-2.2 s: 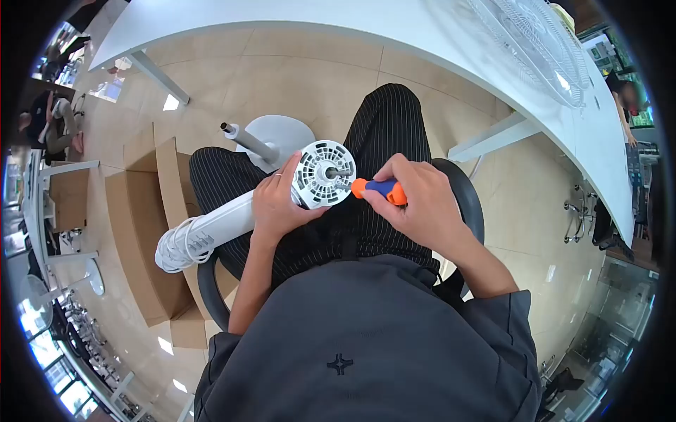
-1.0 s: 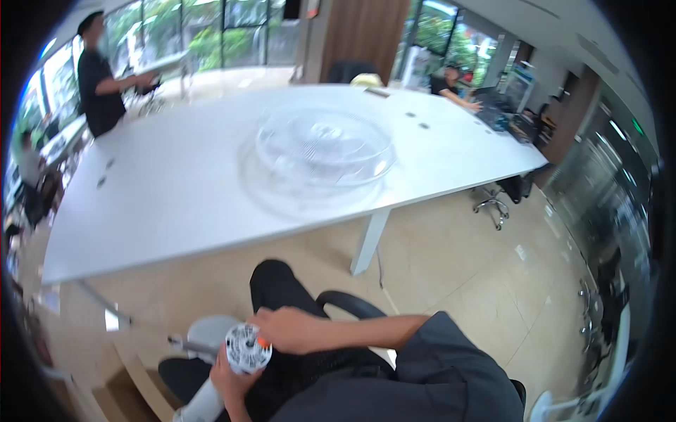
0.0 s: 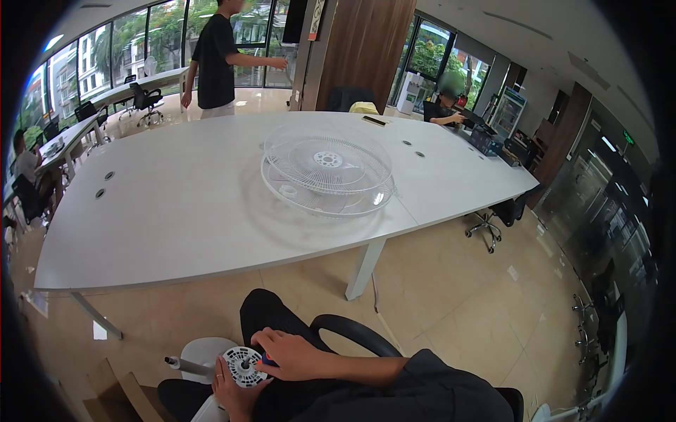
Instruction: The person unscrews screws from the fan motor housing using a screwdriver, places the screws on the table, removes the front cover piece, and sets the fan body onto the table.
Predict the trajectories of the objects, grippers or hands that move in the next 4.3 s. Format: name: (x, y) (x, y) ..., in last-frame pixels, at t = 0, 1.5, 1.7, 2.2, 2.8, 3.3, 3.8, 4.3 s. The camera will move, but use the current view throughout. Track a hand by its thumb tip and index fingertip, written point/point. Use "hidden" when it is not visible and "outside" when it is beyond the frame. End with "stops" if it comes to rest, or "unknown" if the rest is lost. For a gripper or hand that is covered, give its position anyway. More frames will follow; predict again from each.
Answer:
orange and blue screwdriver: (266, 361) (261, 364) (252, 373) (256, 359) (258, 361) (253, 363) (255, 362) (246, 369)
white fan body with motor housing: (220, 400) (213, 414) stops
left hand: (269, 384)/(221, 360) (263, 382)/(250, 374) stops
right hand: (255, 365)/(253, 342) (263, 368)/(261, 348) (258, 382)/(246, 360) (261, 355)/(254, 342) (261, 361)/(256, 340) (260, 367)/(248, 348) (262, 363)/(249, 346) (251, 376)/(238, 358)

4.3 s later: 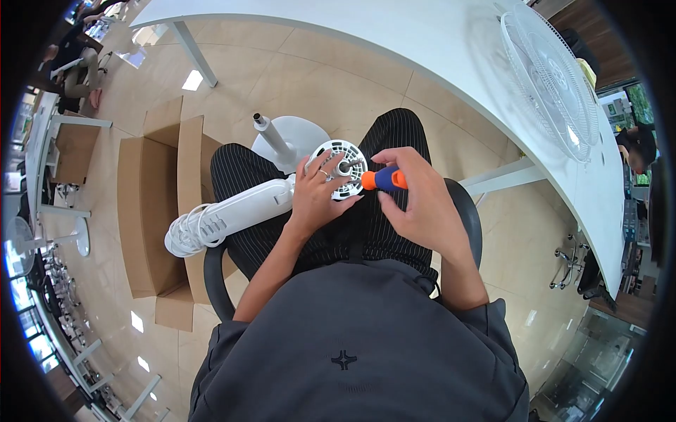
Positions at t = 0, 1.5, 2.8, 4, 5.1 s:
right hand: (375, 192)/(381, 160) (384, 179)/(386, 156) (390, 182)/(393, 160) (396, 181)/(399, 161) (387, 186)/(391, 163)

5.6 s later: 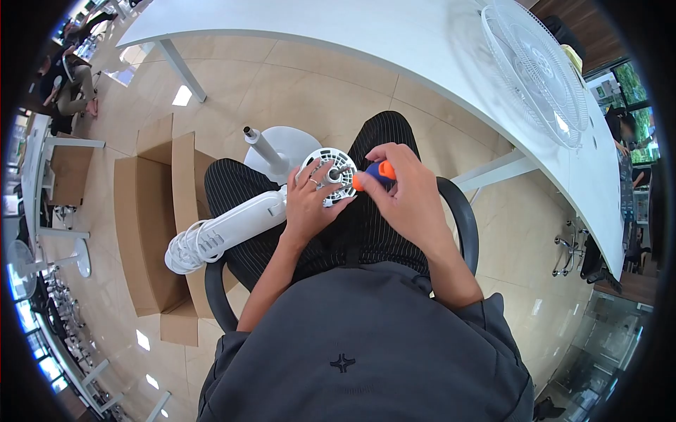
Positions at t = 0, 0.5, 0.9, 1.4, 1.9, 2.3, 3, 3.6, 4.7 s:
orange and blue screwdriver: (369, 177) (371, 179) (374, 178) (363, 186) (376, 179) (372, 176) (392, 164) (424, 152) (421, 160)
white fan body with motor housing: (265, 210) (264, 209) (265, 210) (264, 210) (264, 210) (265, 209) (265, 211) (287, 200) (340, 175)
right hand: (372, 183)/(374, 160) (376, 180)/(374, 156) (379, 180)/(377, 158) (361, 197)/(361, 174) (378, 179)/(381, 155) (375, 179)/(378, 155) (404, 150)/(408, 144) (441, 144)/(440, 139) (436, 150)/(433, 143)

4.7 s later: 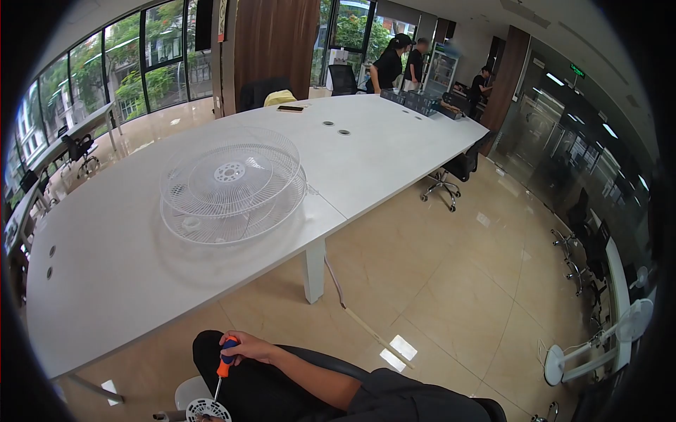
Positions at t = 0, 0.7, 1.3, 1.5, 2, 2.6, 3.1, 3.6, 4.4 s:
orange and blue screwdriver: (224, 365) (218, 376) (202, 404) stops
white fan body with motor housing: (207, 414) outside stops
right hand: (221, 351)/(220, 345) (214, 366)/(211, 352) (203, 401)/(195, 390) (202, 401)/(194, 390) (203, 403)/(194, 392) (203, 399)/(196, 388) (202, 399)/(194, 388) (207, 405)/(194, 394) (211, 407)/(195, 397)

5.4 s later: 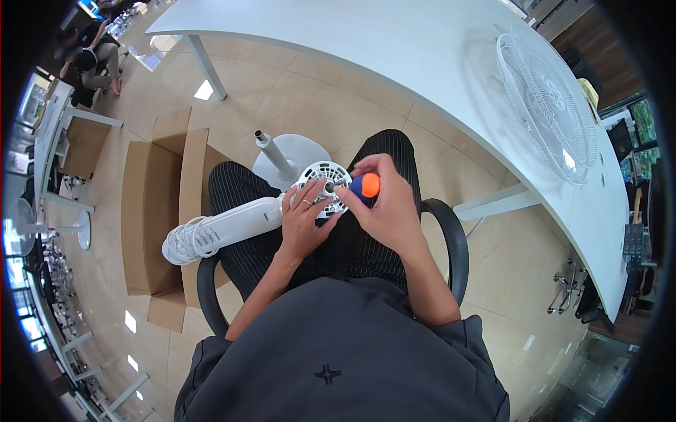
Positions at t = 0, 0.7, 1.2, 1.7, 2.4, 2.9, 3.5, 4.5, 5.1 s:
white fan body with motor housing: (260, 215) (259, 216) (260, 215) (260, 215) (260, 214) (259, 214) hidden (286, 205) (295, 201)
right hand: (346, 188)/(363, 169) (355, 189)/(366, 157) (356, 192)/(364, 159) (357, 194)/(364, 161) (359, 190)/(367, 162) (360, 189)/(369, 162) (371, 187)/(377, 163) (358, 191)/(374, 169) (356, 193)/(372, 170)

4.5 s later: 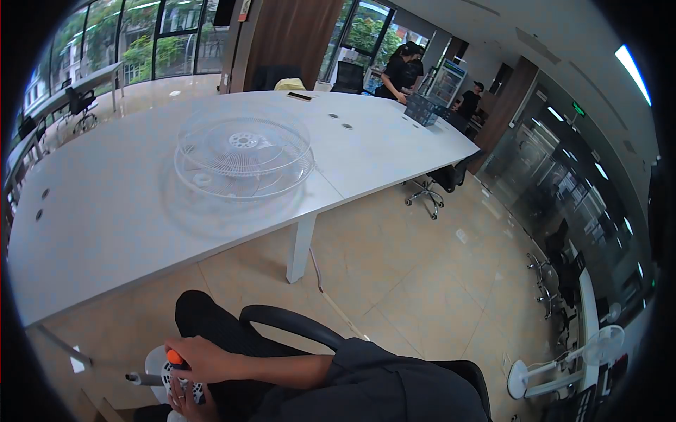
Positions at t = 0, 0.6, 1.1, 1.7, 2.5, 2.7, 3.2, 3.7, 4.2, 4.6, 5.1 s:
orange and blue screwdriver: (175, 360) (176, 362) (179, 361) (180, 368) (184, 365) (181, 366) (181, 367) (178, 370) (181, 361) (204, 340) (214, 363)
white fan body with motor housing: (177, 407) (178, 401) (178, 406) (177, 407) outside outside outside outside outside (178, 421) (180, 415)
right hand: (183, 367)/(174, 347) (182, 370)/(173, 351) (184, 378)/(174, 358) (188, 379)/(173, 364) (183, 365)/(173, 352) (182, 364)/(173, 353) (183, 363)/(175, 354) (181, 374)/(170, 360) (186, 359)/(174, 347) (193, 324)/(191, 311) (183, 356)/(192, 357)

